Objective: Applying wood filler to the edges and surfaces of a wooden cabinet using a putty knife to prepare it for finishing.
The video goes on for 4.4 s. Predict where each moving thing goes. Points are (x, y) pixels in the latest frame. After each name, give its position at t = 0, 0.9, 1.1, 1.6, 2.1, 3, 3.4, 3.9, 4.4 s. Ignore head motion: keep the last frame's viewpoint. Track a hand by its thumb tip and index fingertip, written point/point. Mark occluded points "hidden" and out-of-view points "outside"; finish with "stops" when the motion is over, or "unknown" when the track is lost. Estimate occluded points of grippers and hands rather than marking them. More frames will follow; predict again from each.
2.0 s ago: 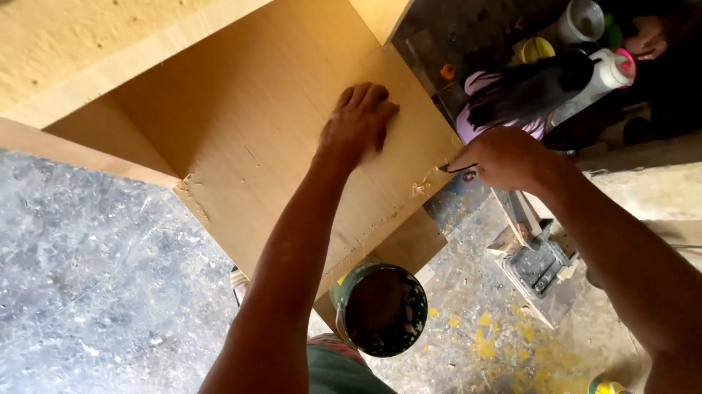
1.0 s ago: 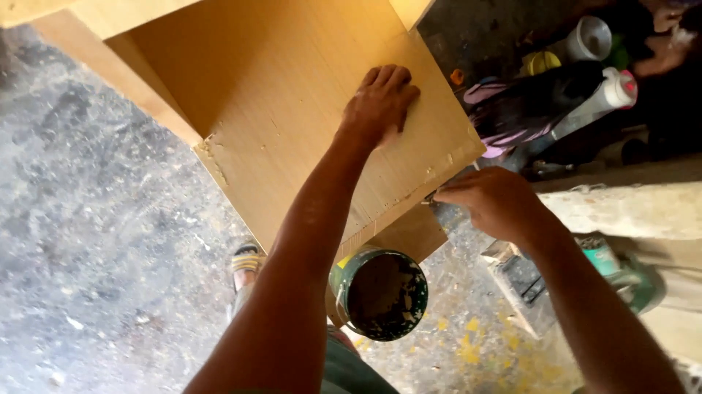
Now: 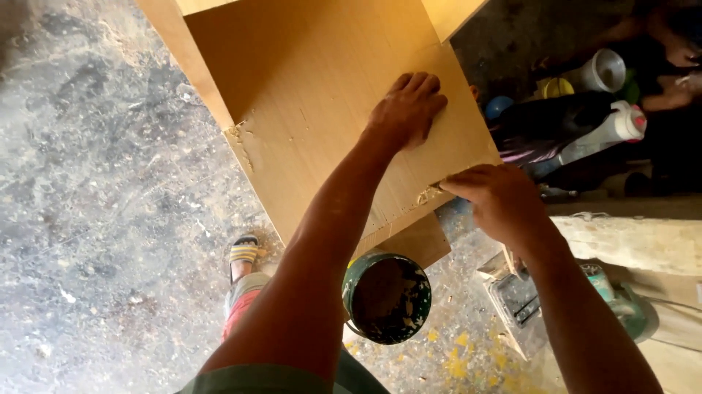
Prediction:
flat dark putty scraper: (448, 183) (438, 203) (430, 200) (423, 212) (450, 178) (471, 178) (472, 182) (470, 164) (457, 196)
right hand: (478, 198)/(440, 182) (459, 226)/(425, 210) (434, 222)/(413, 215) (435, 249)/(407, 226) (474, 190)/(440, 181) (494, 195)/(463, 187) (487, 211)/(454, 192) (492, 184)/(464, 182) (483, 206)/(447, 203)

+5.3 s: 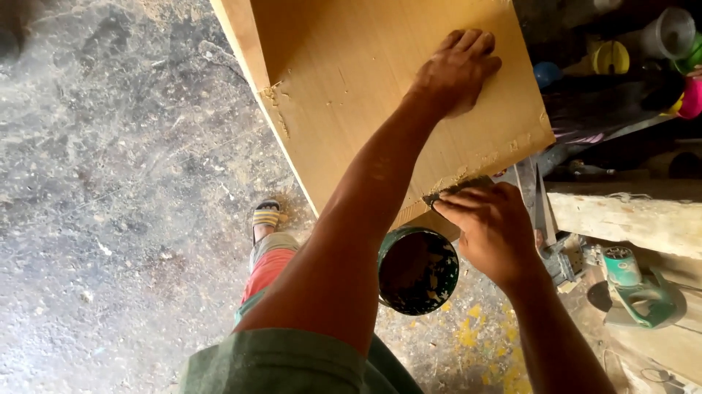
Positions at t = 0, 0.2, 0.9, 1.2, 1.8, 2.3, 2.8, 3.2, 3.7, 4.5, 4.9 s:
flat dark putty scraper: (455, 192) (453, 195) (444, 195) (449, 197) (452, 185) (447, 198) (437, 201) (425, 204) (422, 211) (429, 190) (428, 200)
right hand: (468, 217)/(437, 202) (465, 220)/(436, 206) (456, 230)/(425, 212) (468, 226)/(433, 207) (465, 219)/(433, 202) (474, 220)/(434, 204) (451, 233)/(418, 215) (422, 230)/(398, 223) (418, 247)/(394, 231) (436, 231)/(395, 207) (436, 241)/(402, 236)

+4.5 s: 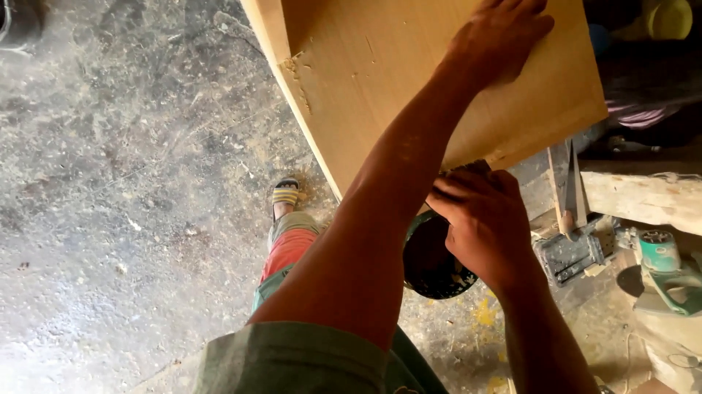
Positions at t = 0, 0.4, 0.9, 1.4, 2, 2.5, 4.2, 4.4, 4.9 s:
flat dark putty scraper: (463, 173) (461, 183) (463, 192) (495, 183) (473, 180) (441, 202) (438, 202) (436, 202) (429, 207)
left hand: (514, 48)/(544, 27) (515, 51)/(537, 30) (517, 43)/(543, 30) (518, 49)/(538, 35) (519, 47)/(536, 35) (518, 49)/(545, 28) (520, 49)/(539, 30) (518, 44)/(538, 29) (533, 43)/(540, 29)
right hand: (468, 217)/(424, 191) (467, 227)/(431, 221) (469, 234)/(433, 224) (504, 215)/(467, 192) (491, 204)/(450, 197) (422, 233)/(402, 230) (418, 248)/(409, 259) (415, 240)/(408, 263) (415, 255)/(407, 275)

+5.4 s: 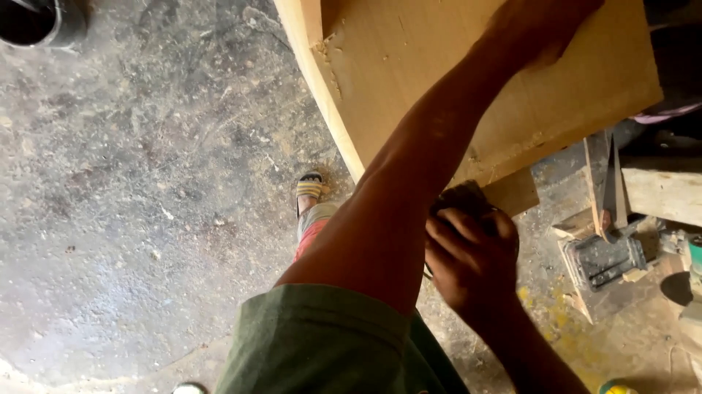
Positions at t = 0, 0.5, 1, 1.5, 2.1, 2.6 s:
flat dark putty scraper: (462, 199) (451, 200) (457, 201) (452, 197) (456, 199) (532, 271)
left hand: outside (570, 30)/(573, 18) (565, 30)/(577, 18) (562, 25)/(592, 3) (573, 23)/(590, 11) (559, 35)/(589, 13)
right hand: (439, 235)/(430, 246) (432, 249)/(420, 267) (431, 241)/(417, 242) (444, 244)/(433, 254) (429, 236)/(418, 226) (537, 301)/(522, 274)

